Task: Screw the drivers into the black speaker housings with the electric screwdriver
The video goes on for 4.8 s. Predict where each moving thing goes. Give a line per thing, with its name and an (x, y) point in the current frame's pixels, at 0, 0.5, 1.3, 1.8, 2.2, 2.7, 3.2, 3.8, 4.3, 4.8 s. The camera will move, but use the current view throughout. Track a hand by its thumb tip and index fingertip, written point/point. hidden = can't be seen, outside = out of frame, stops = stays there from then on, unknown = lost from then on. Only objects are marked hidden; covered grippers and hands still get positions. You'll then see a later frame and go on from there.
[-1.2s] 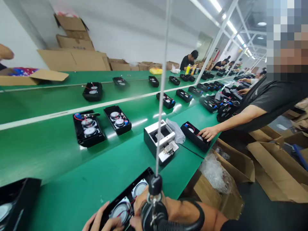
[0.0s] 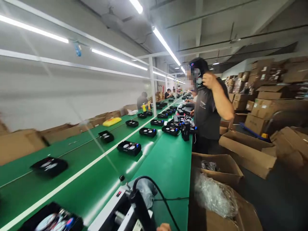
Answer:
black electric screwdriver: (141, 209) (141, 227) (141, 227) (141, 227) (141, 227) (141, 227) (141, 227) (141, 227) (132, 221) (149, 204)
right hand: (179, 157)/(176, 150) (187, 120)/(179, 118) unknown

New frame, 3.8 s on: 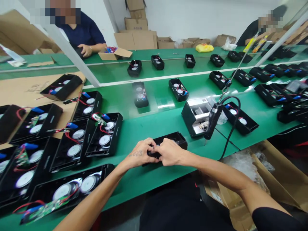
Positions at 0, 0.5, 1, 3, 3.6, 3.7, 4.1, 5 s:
black electric screwdriver: (213, 121) (206, 114) (237, 113) (199, 139) (220, 112) (222, 117) (206, 136) (207, 136)
right hand: (158, 161)/(155, 155) (203, 123)/(209, 118) (221, 110)/(222, 107) (175, 143)/(181, 135) (203, 115)/(209, 112) (203, 121)/(208, 116) (182, 141)/(186, 133) (183, 142)/(190, 134)

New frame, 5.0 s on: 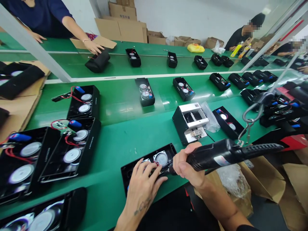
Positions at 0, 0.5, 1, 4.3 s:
black electric screwdriver: (208, 158) (219, 164) (205, 164) (207, 130)
black speaker housing: (150, 167) (153, 175) (152, 171) (124, 93)
black speaker housing: (84, 102) (84, 102) (84, 102) (141, 197)
left hand: (164, 173)/(163, 167) (163, 173)/(165, 175) (161, 174)/(162, 168) (167, 177)/(163, 176)
right hand: (178, 165)/(186, 154) (183, 173)/(192, 161) (174, 166)/(178, 156) (157, 168)/(144, 160)

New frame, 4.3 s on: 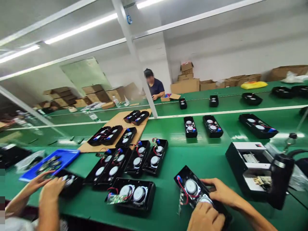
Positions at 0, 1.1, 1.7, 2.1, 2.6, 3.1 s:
black speaker housing: (200, 196) (202, 176) (203, 174) (203, 175) (208, 177) (211, 178)
left hand: (220, 222)/(214, 215) (187, 188)/(186, 187) (194, 205)/(198, 198) (193, 207)/(197, 203) (199, 195)/(195, 192) (199, 200)/(198, 196)
right hand: (209, 196)/(195, 182) (205, 178)/(201, 176) (203, 204)/(202, 207) (207, 214)/(201, 210) (203, 194)/(197, 185) (203, 195)/(196, 187)

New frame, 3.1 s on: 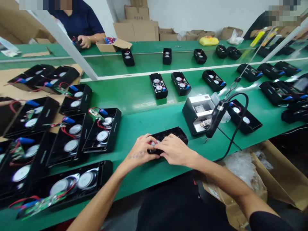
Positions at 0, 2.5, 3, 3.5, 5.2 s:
black electric screwdriver: (216, 119) (181, 152) (247, 121) hidden (236, 134)
left hand: (159, 158)/(158, 154) (164, 153)/(170, 147) (159, 157)/(160, 156) (175, 153)/(173, 147) (157, 143)/(158, 135)
right hand: (161, 153)/(155, 149) (157, 157)/(159, 151) (212, 119)/(225, 110) unknown

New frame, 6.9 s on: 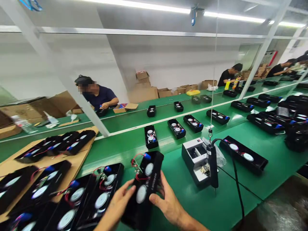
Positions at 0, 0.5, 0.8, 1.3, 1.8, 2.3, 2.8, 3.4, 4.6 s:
black electric screwdriver: (213, 165) (213, 165) (213, 165) (213, 165) (213, 165) (213, 165) (213, 165) (211, 165) (222, 181)
black speaker housing: (144, 186) (169, 213) (165, 209) (170, 205) (175, 205) (175, 196) (173, 195) (175, 205) (175, 203)
right hand: (150, 199)/(154, 171) (175, 197)/(160, 200) (173, 206)/(163, 202) (170, 211)/(165, 215) (183, 220)/(176, 227) (177, 214)/(170, 213) (171, 214)/(166, 209) (207, 172)/(210, 166) (197, 190)/(202, 177)

